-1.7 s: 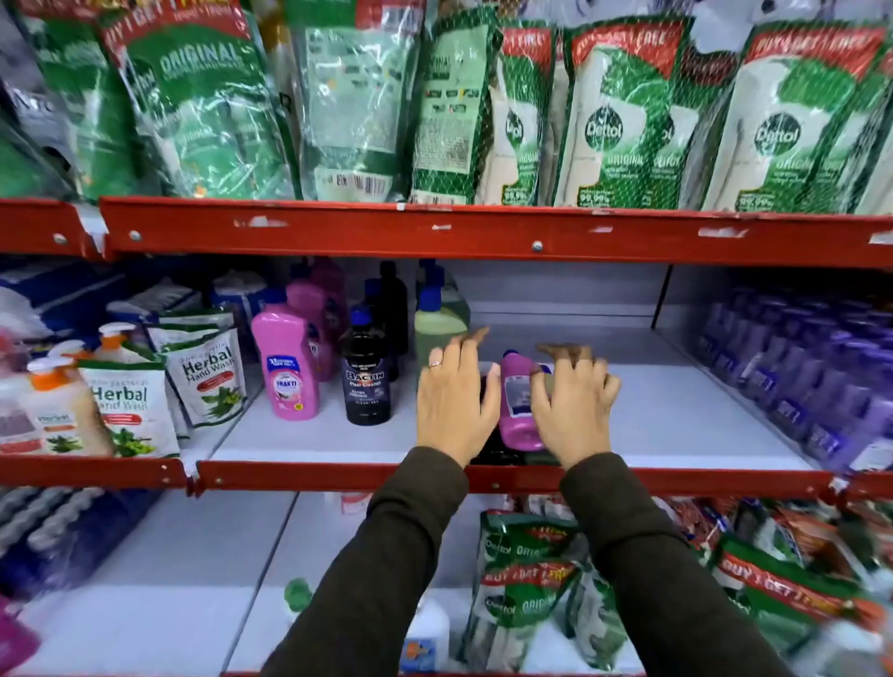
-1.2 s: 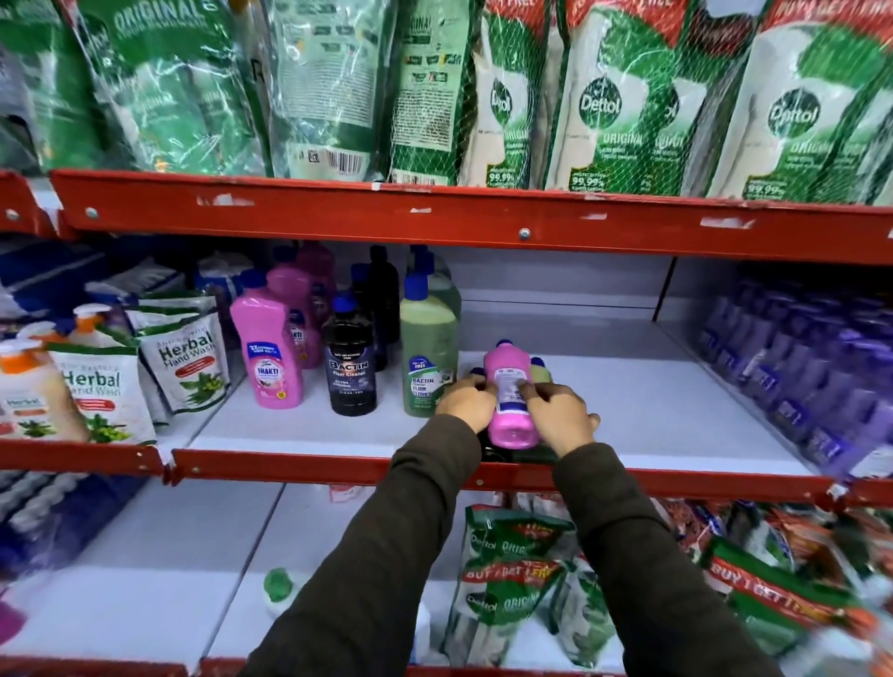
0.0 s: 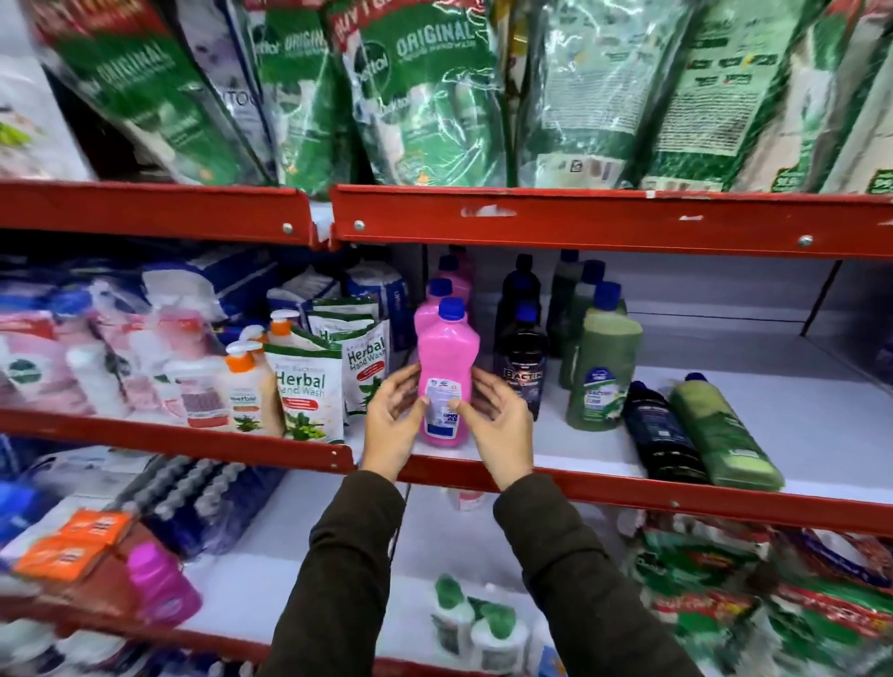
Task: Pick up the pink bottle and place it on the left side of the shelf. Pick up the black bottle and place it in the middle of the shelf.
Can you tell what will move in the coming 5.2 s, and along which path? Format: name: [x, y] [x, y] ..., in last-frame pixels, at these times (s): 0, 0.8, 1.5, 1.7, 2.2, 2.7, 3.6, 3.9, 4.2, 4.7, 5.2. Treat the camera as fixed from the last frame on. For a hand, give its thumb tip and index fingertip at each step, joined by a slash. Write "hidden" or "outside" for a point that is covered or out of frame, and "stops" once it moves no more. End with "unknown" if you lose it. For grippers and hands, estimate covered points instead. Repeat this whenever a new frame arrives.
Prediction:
black bottle with blue cap: [664, 436] [664, 436] [664, 436] [664, 436] [656, 433] [656, 426] [599, 391] [528, 398] stops
left hand: [427, 401]/[417, 371] [418, 395]/[414, 360] [405, 396]/[395, 368] [442, 391]/[434, 360] [640, 421]/[620, 422] [654, 424]/[628, 419] [587, 409]/[567, 371] [515, 418]/[505, 383] [507, 408]/[501, 382] [521, 412]/[505, 370] [493, 401]/[500, 383]
right hand: [454, 407]/[470, 373] [425, 414]/[443, 378] [464, 405]/[470, 374] [538, 401]/[533, 378] [689, 415]/[683, 397] [681, 401]/[672, 392] [621, 407]/[624, 380] [542, 420]/[555, 393] [541, 413]/[554, 387] [526, 437]/[540, 399] [554, 420]/[551, 393]

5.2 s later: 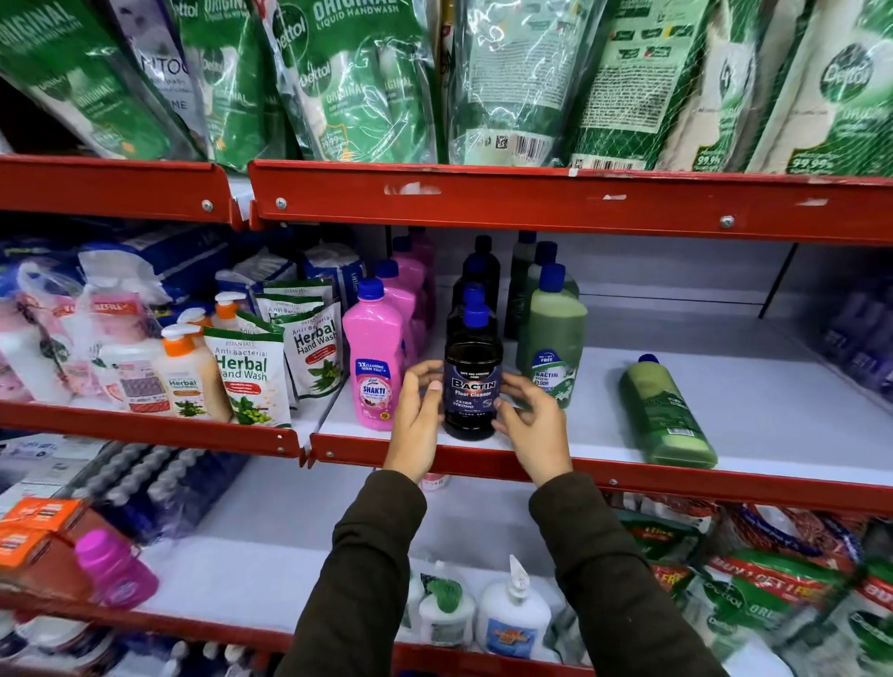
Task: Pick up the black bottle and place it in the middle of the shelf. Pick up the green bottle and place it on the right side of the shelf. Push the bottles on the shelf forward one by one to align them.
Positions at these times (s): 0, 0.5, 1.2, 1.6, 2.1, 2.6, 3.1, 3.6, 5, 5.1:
green bottle with blue cap: [667, 413] [667, 413] [667, 410] [642, 373] [571, 376] [567, 368] [555, 372] [562, 377] stops
left hand: [436, 383]/[443, 366] [449, 383]/[448, 372] [654, 416]/[636, 416] [607, 414]/[596, 374] [532, 404]/[532, 381] [542, 405]/[538, 397] [525, 391]/[524, 373] [531, 374]/[528, 360] [415, 382]/[441, 360] [416, 387]/[442, 362]
right hand: [499, 401]/[497, 375] [563, 384]/[560, 364] [672, 412]/[677, 419] [636, 417]/[658, 376] [572, 419]/[599, 380] [552, 431]/[568, 383] [571, 419]/[579, 391] [613, 393]/[592, 365] [498, 399]/[499, 375] [499, 402]/[501, 378]

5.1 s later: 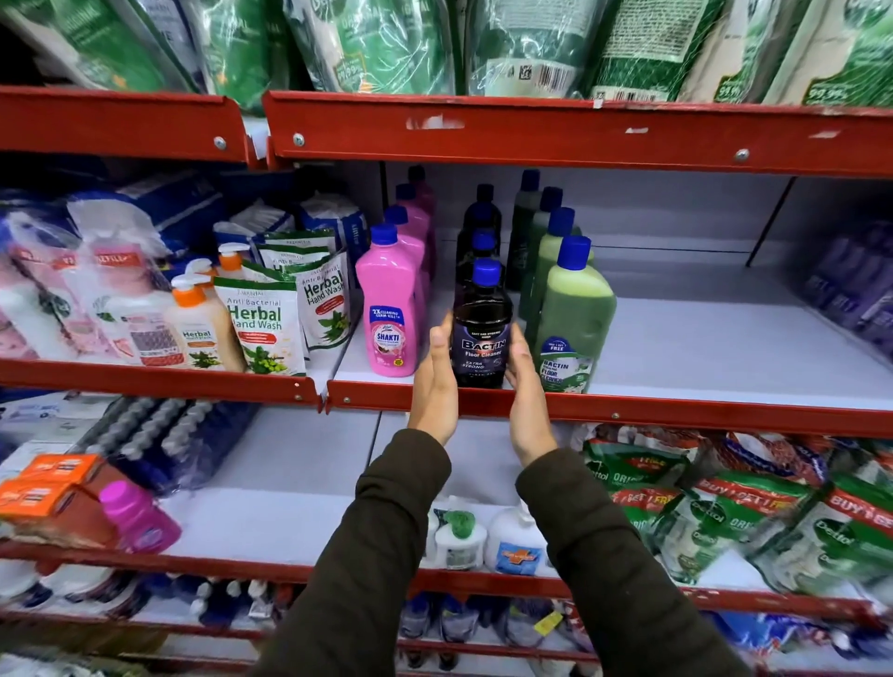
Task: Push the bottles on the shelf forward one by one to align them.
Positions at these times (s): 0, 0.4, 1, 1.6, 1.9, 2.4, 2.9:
left hand: [440, 325]/[457, 306] [421, 341]/[432, 315] [322, 308]/[365, 295] [325, 324]/[357, 307] [350, 347]/[367, 320] [450, 348]/[448, 320] [529, 356]/[524, 324]
right hand: [514, 342]/[513, 322] [524, 357]/[526, 329] [420, 315]/[393, 305] [404, 332]/[394, 308] [488, 367]/[478, 343] [505, 354]/[500, 328] [614, 364]/[616, 336]

